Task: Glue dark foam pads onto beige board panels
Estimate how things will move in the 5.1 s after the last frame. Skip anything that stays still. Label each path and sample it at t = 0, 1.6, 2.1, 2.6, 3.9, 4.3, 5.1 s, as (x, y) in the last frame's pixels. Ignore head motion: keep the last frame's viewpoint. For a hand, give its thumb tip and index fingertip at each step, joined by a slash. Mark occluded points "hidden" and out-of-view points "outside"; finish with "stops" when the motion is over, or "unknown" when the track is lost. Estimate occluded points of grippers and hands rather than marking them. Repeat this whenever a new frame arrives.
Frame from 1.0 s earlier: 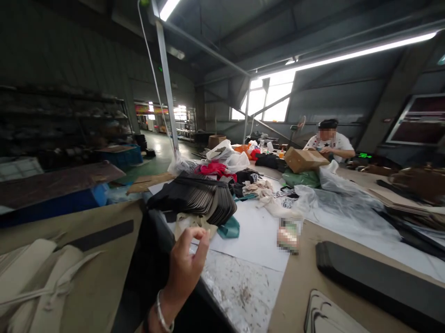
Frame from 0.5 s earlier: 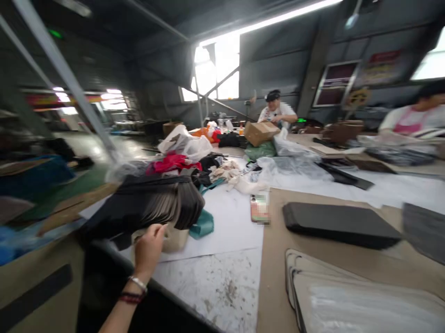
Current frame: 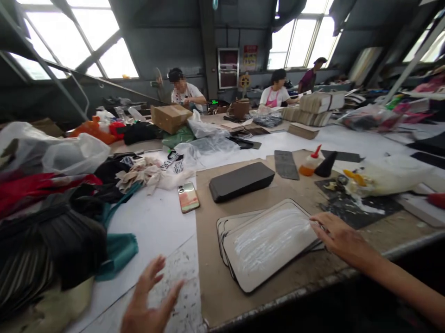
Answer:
beige board panel: (270, 242) (279, 231) stops
dark foam pad: (242, 177) (242, 177) (242, 177) (239, 161) (203, 241) (268, 264) (274, 237)
right hand: (314, 226)/(309, 221) (253, 182)/(253, 185) (255, 183)/(253, 186) (260, 170)/(256, 171) (256, 175)/(255, 178) (308, 242)/(309, 253) (303, 218)/(312, 224)

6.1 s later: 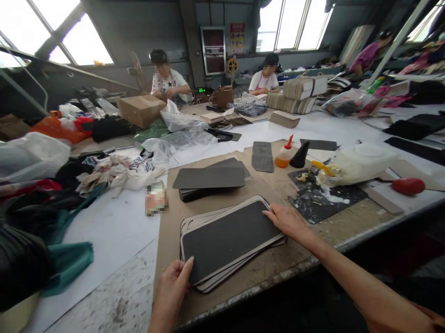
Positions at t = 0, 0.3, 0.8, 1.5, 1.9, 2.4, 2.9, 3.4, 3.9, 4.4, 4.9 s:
beige board panel: (231, 240) (231, 240) (230, 242) (221, 245) (224, 245) (227, 244) (214, 249) (80, 303) (92, 296) (99, 295) (104, 290)
dark foam pad: (231, 239) (230, 238) (231, 238) (226, 243) (226, 243) (231, 241) (222, 242) (97, 293) (105, 289) (109, 287) (111, 285)
left hand: (194, 256)/(185, 277) (194, 256)/(185, 276) (191, 258)/(184, 265) (181, 262)/(182, 273) (182, 263)/(183, 273) (178, 260)/(180, 274) (163, 266)/(161, 279) outside outside outside outside
right hand: (266, 211)/(272, 215) (267, 213)/(271, 216) (271, 213)/(275, 217) (264, 216)/(274, 224) (266, 217)/(273, 224) (266, 218)/(275, 225) (256, 213)/(264, 220) (154, 233)/(162, 236) (160, 234)/(168, 237) (160, 234)/(168, 236) (158, 236)/(165, 233)

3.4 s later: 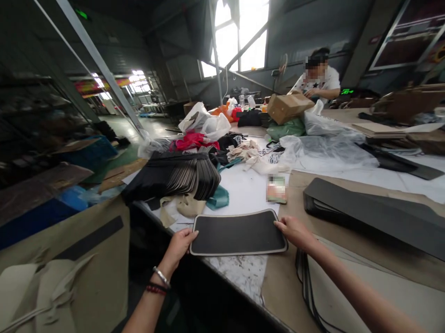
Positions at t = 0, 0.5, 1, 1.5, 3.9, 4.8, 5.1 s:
right hand: (275, 222)/(281, 230) (275, 226)/(281, 234) (276, 225)/(281, 233) (276, 226)/(279, 228) outside unknown

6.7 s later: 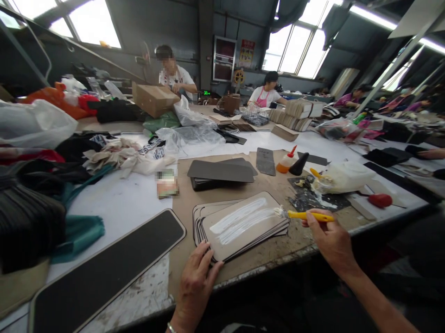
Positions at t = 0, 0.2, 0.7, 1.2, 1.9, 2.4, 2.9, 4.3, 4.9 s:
yellow-handled glue brush: (305, 216) (273, 234) (258, 232) (299, 203) (283, 218) (305, 203) (234, 201) (310, 201) (258, 174)
left hand: (216, 261)/(215, 251) (216, 261)/(215, 252) (216, 261)/(215, 253) (217, 262)/(215, 253) (213, 263)/(215, 250) (212, 261)/(215, 249) (215, 254)/(217, 244) (210, 226)/(209, 227) (217, 182)/(217, 174)
right hand: (307, 214)/(309, 213) (278, 235)/(277, 231) (263, 229)/(262, 227) (297, 202)/(297, 202) (286, 218)/(285, 217) (308, 201)/(308, 203) (239, 199)/(238, 203) (313, 197)/(313, 200) (257, 181)/(255, 176)

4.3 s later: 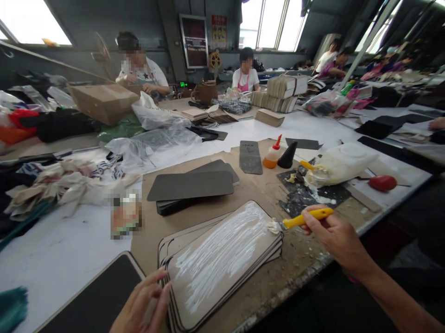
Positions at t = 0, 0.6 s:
yellow-handled glue brush: (300, 220) (233, 187)
left hand: (163, 288)/(163, 288) (180, 206)/(179, 195)
right hand: (304, 212)/(304, 211) (234, 192)/(231, 185)

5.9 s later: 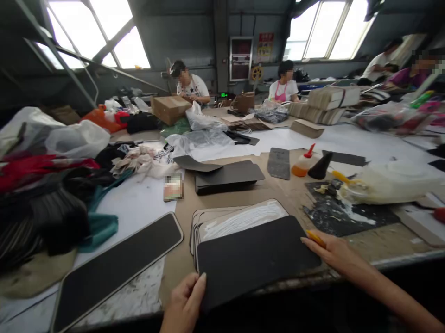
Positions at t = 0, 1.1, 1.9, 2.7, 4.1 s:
dark foam pad: (256, 259) (247, 234) (242, 232) (234, 239) (234, 240)
beige board panel: (243, 218) (243, 218) (243, 218) (227, 233) (227, 235)
yellow-handled glue brush: (315, 239) (289, 212) (286, 217) (287, 215) (291, 219)
left hand: (207, 273)/(199, 297) (209, 247)/(203, 268) (198, 244)/(191, 261) (191, 246)/(187, 254) (192, 247)/(190, 258)
right hand: (303, 239)/(309, 248) (284, 215)/(288, 219) (282, 218)/(284, 221) (282, 216)/(283, 222) (280, 222)/(284, 230)

